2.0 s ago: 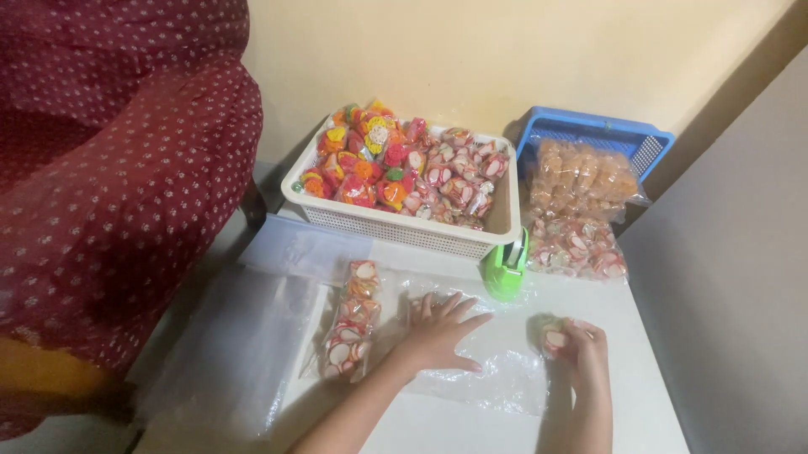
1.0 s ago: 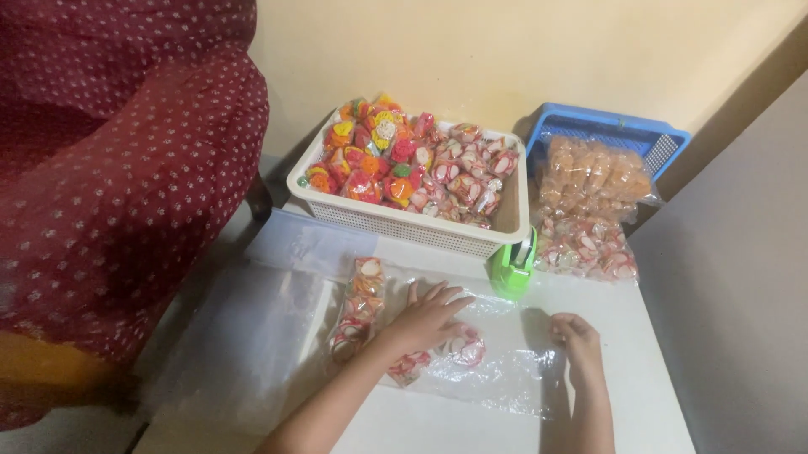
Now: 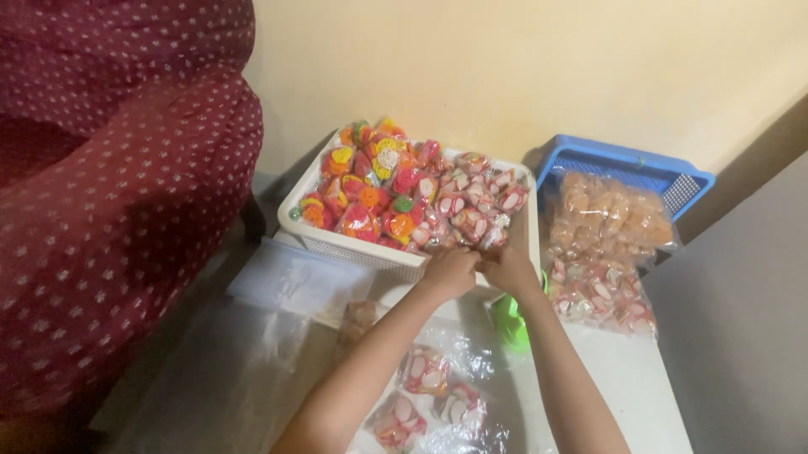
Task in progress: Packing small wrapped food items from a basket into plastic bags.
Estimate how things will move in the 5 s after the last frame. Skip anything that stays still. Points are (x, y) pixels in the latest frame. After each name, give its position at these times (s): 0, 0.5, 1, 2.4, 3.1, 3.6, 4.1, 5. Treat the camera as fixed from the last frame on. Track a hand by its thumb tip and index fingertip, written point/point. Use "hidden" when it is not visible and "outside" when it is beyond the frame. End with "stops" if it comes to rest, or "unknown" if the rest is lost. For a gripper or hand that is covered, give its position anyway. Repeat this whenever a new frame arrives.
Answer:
red and white snack packet: hidden hidden (487, 234) (489, 347) (466, 380) stops
red and white snack packet: hidden hidden hidden hidden hidden (467, 246) (464, 246) (588, 357)
left hand: (469, 271)/(477, 267) (473, 263)/(472, 263) (475, 246)/(487, 228) (514, 430)/(525, 379) (467, 306)/(480, 298) (452, 255)/(449, 252) (456, 256)/(450, 253) (497, 387)/(501, 362)
right hand: (478, 266)/(481, 261) (465, 270)/(474, 253) (485, 246)/(493, 244) (518, 373)/(505, 362) (545, 304)/(538, 302) (465, 258)/(463, 256) (447, 262)/(452, 260) (597, 359)/(601, 358)

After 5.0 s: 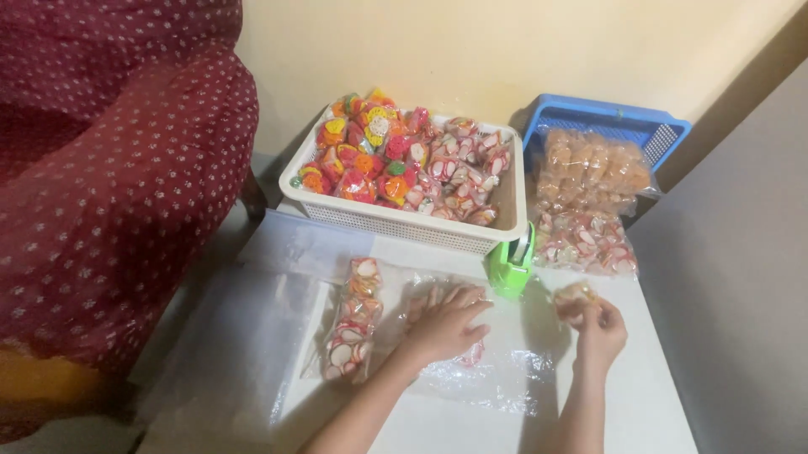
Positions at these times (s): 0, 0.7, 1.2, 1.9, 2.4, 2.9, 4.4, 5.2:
clear plastic bag being filled: (436, 338) (433, 333) (431, 328) (445, 353) (441, 359) (442, 353) (448, 354) (460, 356)
red and white snack packet: (467, 352) (467, 352) (467, 352) (467, 352) (434, 380) hidden hidden (427, 364)
red and white snack packet: (573, 301) (481, 320) (479, 317) (492, 366) (507, 386) (523, 406) stops
red and white snack packet: (402, 363) (402, 363) (402, 363) (402, 363) (402, 363) (379, 354) (379, 339) hidden
left hand: (488, 325)/(491, 306) (482, 358)/(486, 330) (427, 313)/(423, 288) (439, 325)/(445, 311) (351, 323)/(348, 301) (339, 330)/(333, 311) (372, 339)/(359, 312) (388, 322)/(386, 296)
right hand: (580, 301)/(585, 300) (524, 354)/(501, 335) (488, 317)/(486, 304) (487, 358)/(480, 356) (441, 395)/(436, 364) (382, 380)/(388, 345) (377, 362)/(374, 332) (432, 357)/(420, 340)

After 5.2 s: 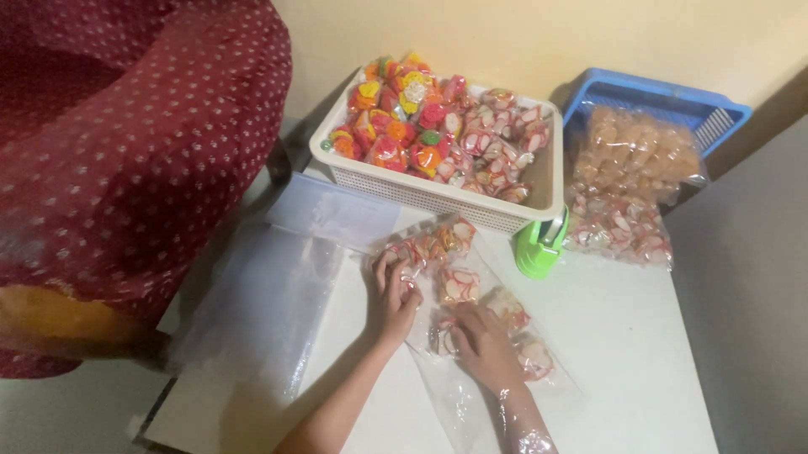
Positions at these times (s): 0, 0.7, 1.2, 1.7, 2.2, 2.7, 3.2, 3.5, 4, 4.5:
red and white snack packet: (449, 335) (459, 344) (459, 344) (459, 344) (459, 344) (462, 340) (474, 323) (480, 298) hidden hidden
red and white snack packet: (460, 285) (477, 286) (465, 286) (460, 288) (467, 284) (462, 284) (464, 284) (464, 286) hidden hidden
left hand: (412, 291)/(411, 266) (442, 283)/(448, 256) (443, 280)/(446, 255) (445, 278)/(453, 255) (452, 287)/(469, 276) (455, 285)/(464, 274) (455, 286)/(465, 274) (455, 283)/(466, 273) (482, 287)/(489, 279) (481, 286)/(489, 276)
right hand: (455, 328)/(443, 311) (467, 308)/(486, 278) (465, 289)/(470, 286) (451, 300)/(461, 281) (446, 290)/(460, 273) (457, 343)/(462, 311) (466, 340)/(461, 322) (474, 300)/(477, 299) (453, 309)/(476, 261) (463, 305)/(494, 275)

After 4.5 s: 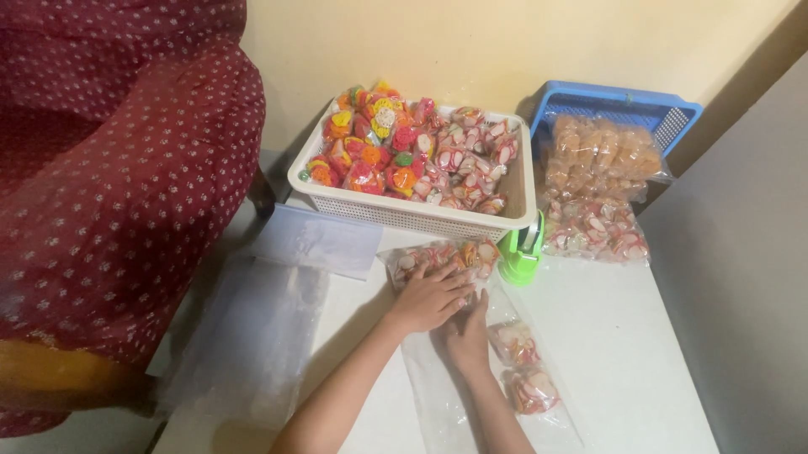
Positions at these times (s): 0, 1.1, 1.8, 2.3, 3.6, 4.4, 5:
red and white snack packet: (513, 343) (520, 345) (488, 302) (482, 300) hidden hidden hidden
red and white snack packet: (530, 390) (530, 390) (530, 390) (530, 390) (546, 389) (484, 342) (488, 333)
left hand: (465, 299)/(474, 288) (466, 303)/(474, 293) (463, 300)/(474, 289) (466, 294)/(481, 281) (481, 298)/(492, 282) stops
right hand: (451, 318)/(479, 286) (469, 356)/(491, 315) (481, 309)/(511, 298) (475, 312)/(478, 308) (484, 360)/(496, 339) (495, 369)/(492, 329) (458, 362)/(499, 326)

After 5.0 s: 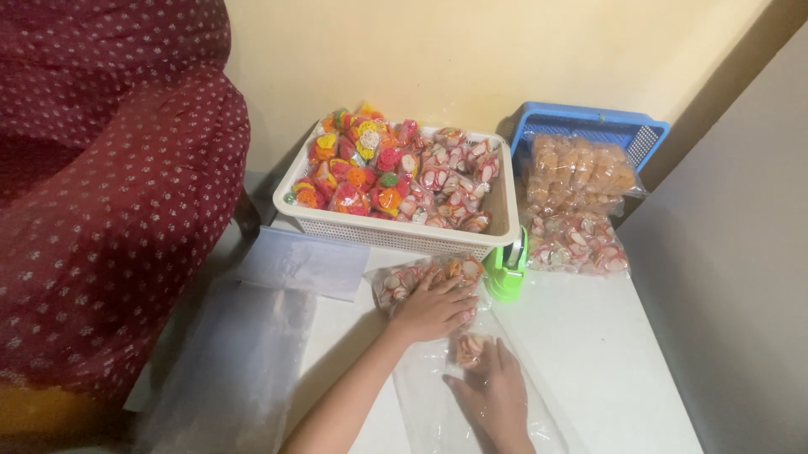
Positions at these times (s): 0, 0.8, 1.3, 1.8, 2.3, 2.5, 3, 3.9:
clear plastic bag being filled: (462, 358) (461, 357) (459, 357) (463, 356) (463, 353) (457, 351) (443, 351) (438, 354)
red and white snack packet: (473, 351) (488, 308) (481, 293) (467, 304) (467, 304) (467, 304) (467, 304) hidden
left hand: (469, 315)/(478, 300) (470, 318)/(486, 300) (471, 317)/(487, 300) (467, 327)/(478, 308) (467, 324)/(477, 305) (461, 326)/(468, 305) (442, 330)/(443, 307) (446, 307)/(446, 287)
right hand: (447, 380)/(487, 341) (483, 326)/(494, 313) (471, 321)/(470, 323) (453, 329)/(459, 308) (441, 338)/(445, 317) (425, 351)/(420, 327) (411, 372)/(403, 353) (437, 320)/(431, 318)

